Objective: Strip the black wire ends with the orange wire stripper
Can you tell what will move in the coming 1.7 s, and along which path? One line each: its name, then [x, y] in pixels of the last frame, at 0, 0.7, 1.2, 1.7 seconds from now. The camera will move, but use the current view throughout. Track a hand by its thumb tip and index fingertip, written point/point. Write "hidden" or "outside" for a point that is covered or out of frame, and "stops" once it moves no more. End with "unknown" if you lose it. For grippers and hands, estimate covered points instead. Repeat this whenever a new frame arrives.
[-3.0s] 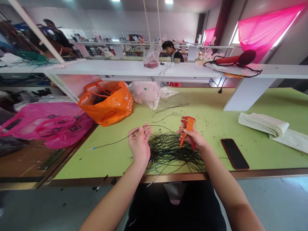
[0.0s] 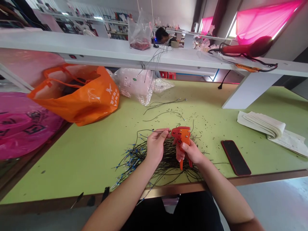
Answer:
orange wire stripper: [183, 141] [218, 128] [184, 137] [184, 136]
single black wire with blue tip: [139, 132] [105, 126] [148, 149] [152, 154]
left hand: [168, 130]/[167, 130] [130, 116]/[130, 122] [170, 136]/[172, 135] [175, 141]/[179, 139]
right hand: [181, 144]/[175, 146] [226, 124]/[207, 123] [192, 137]/[176, 136] [189, 135]/[175, 140]

